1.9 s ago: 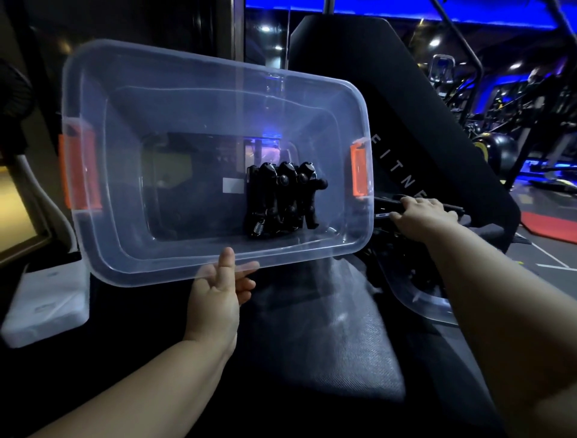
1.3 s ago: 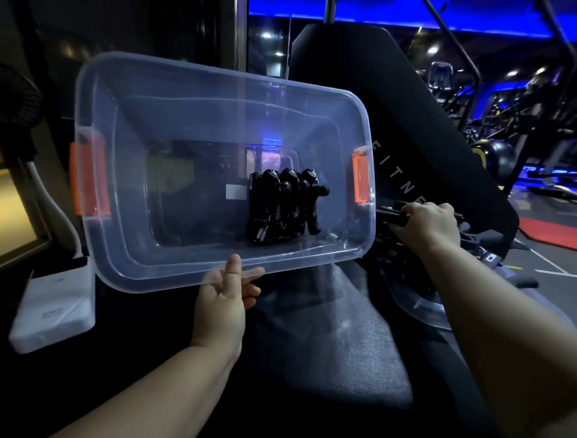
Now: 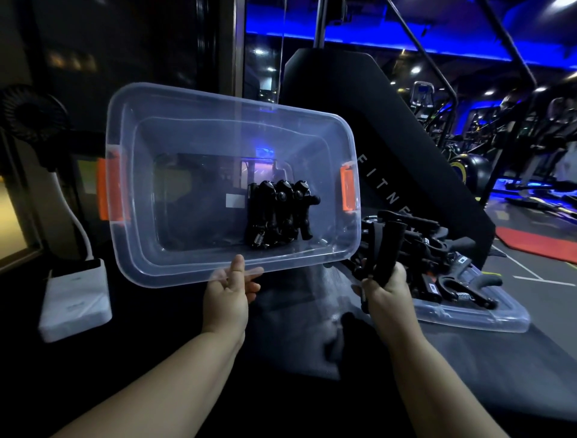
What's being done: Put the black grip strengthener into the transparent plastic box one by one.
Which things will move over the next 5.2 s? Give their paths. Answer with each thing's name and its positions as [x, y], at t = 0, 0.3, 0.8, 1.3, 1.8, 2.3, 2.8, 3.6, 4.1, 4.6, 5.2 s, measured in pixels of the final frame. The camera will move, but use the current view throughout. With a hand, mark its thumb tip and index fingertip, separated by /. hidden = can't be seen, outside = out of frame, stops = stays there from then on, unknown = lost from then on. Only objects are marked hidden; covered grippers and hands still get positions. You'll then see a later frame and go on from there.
black grip strengthener: [380, 257] [365, 270] [366, 273] [347, 276] [352, 283] [362, 276] [348, 279] [331, 281] [307, 213] [251, 213] [247, 212]
left hand: [236, 254]/[245, 264] [235, 255]/[244, 266] [235, 255]/[245, 267] [235, 256]/[244, 266] [236, 255]/[243, 268] [235, 255]/[244, 268] [235, 256]/[244, 268] [238, 256]/[234, 273] [230, 257]/[230, 269] [225, 259]/[228, 272] [225, 257]/[233, 270]
right hand: [361, 280]/[368, 264] [346, 285]/[363, 266] [346, 278]/[350, 274] [342, 299]/[349, 269] [351, 297]/[350, 273] [360, 286]/[375, 243] [343, 271]/[359, 227] [341, 288]/[344, 217] [311, 212]/[322, 156] [260, 210]/[258, 171] [248, 208]/[253, 182]

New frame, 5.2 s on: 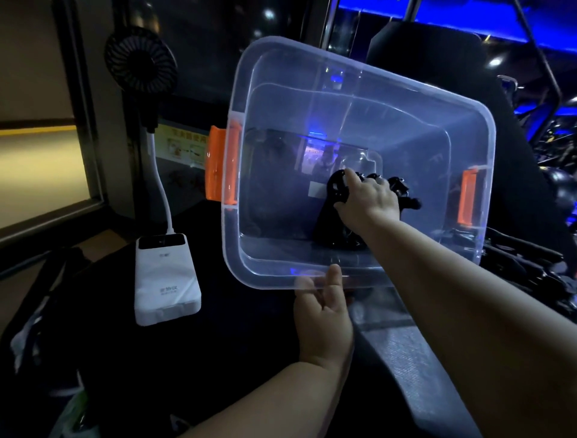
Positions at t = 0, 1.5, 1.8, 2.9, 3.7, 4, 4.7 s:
transparent plastic box with orange latches: [350, 170] [352, 176] stops
black grip strengthener: hidden hidden hidden [473, 273] [479, 315] [477, 327] [463, 341]
left hand: [338, 265]/[335, 277] [329, 263]/[330, 278] [325, 263]/[330, 275] stops
right hand: [338, 202]/[348, 173] [401, 193]/[406, 189] [515, 258]/[506, 262] [466, 275]/[466, 261] [494, 332]/[500, 321] [492, 357]/[496, 331] [468, 339]/[473, 326]

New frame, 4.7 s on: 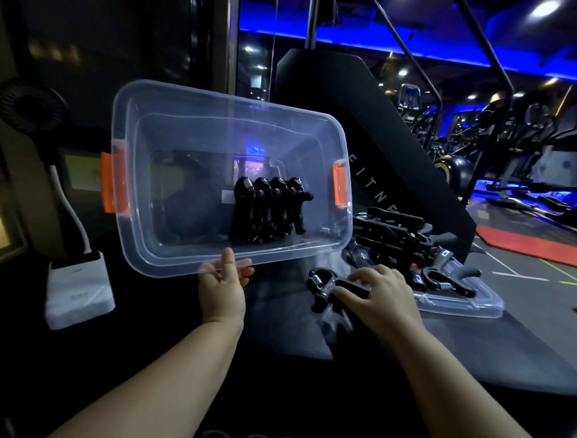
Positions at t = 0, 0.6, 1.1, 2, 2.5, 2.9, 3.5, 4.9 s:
black grip strengthener: [336, 290] [327, 295] [330, 305] [331, 308] [321, 303] [325, 276] [333, 275] [319, 290]
right hand: [334, 286]/[346, 279] [314, 310]/[329, 275] [327, 309]/[342, 275] [328, 319]/[342, 292] [312, 306]/[321, 285] [324, 264]/[315, 263] [331, 247]/[334, 261] [325, 299]/[323, 278]

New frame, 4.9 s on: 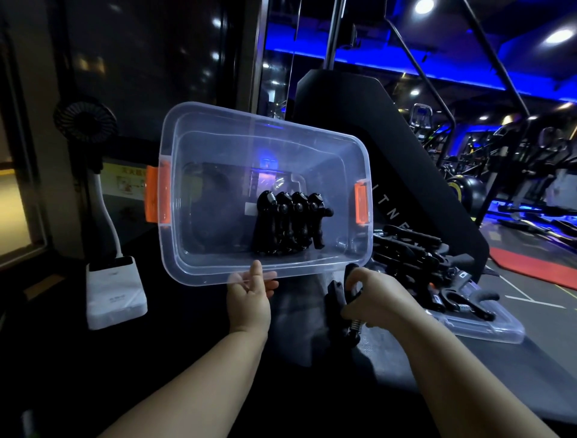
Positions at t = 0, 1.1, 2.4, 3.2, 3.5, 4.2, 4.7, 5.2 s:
black grip strengthener: [347, 305] [295, 226] [255, 223] stops
right hand: [348, 314]/[346, 294] [290, 238]/[289, 213] [247, 250]/[244, 216] [243, 239]/[245, 210] [282, 237]/[290, 229] [393, 274]/[409, 266] [408, 267]/[438, 254] [419, 262]/[430, 262]

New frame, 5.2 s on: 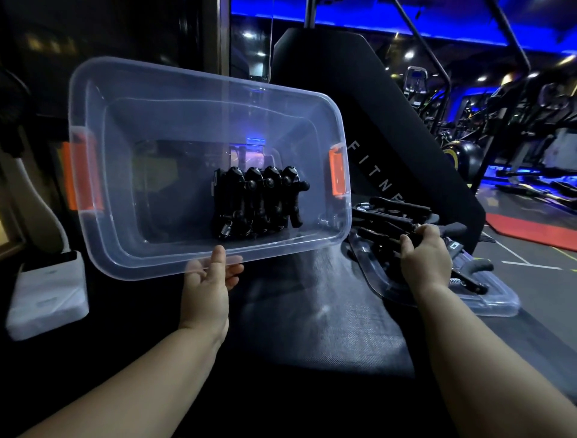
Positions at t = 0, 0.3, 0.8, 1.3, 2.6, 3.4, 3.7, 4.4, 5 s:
black grip strengthener: [406, 236] [405, 234] [405, 240] [397, 246] [374, 251] [342, 273] [312, 269] [295, 268] [245, 204]
left hand: [217, 246]/[221, 252] [216, 246]/[221, 254] [216, 247]/[220, 255] [216, 246]/[221, 255] [217, 246]/[220, 255] [217, 246]/[220, 255] [217, 246]/[221, 255] [216, 246]/[220, 255] [191, 251]/[218, 257]
right hand: [405, 236]/[418, 234] [412, 230]/[418, 225] [411, 236]/[418, 231] [402, 247]/[411, 245] [355, 257]/[398, 239] [321, 255]/[327, 247] [308, 242]/[299, 249] [304, 242]/[304, 233] [269, 191]/[275, 178]

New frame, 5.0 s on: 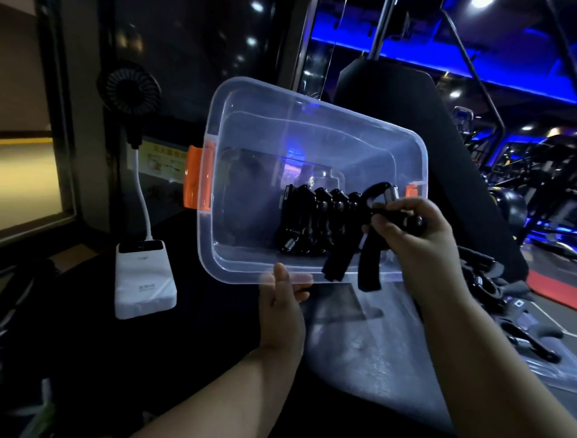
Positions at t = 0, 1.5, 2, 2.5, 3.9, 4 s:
black grip strengthener: [365, 235] hidden hidden hidden [292, 219] [292, 219]

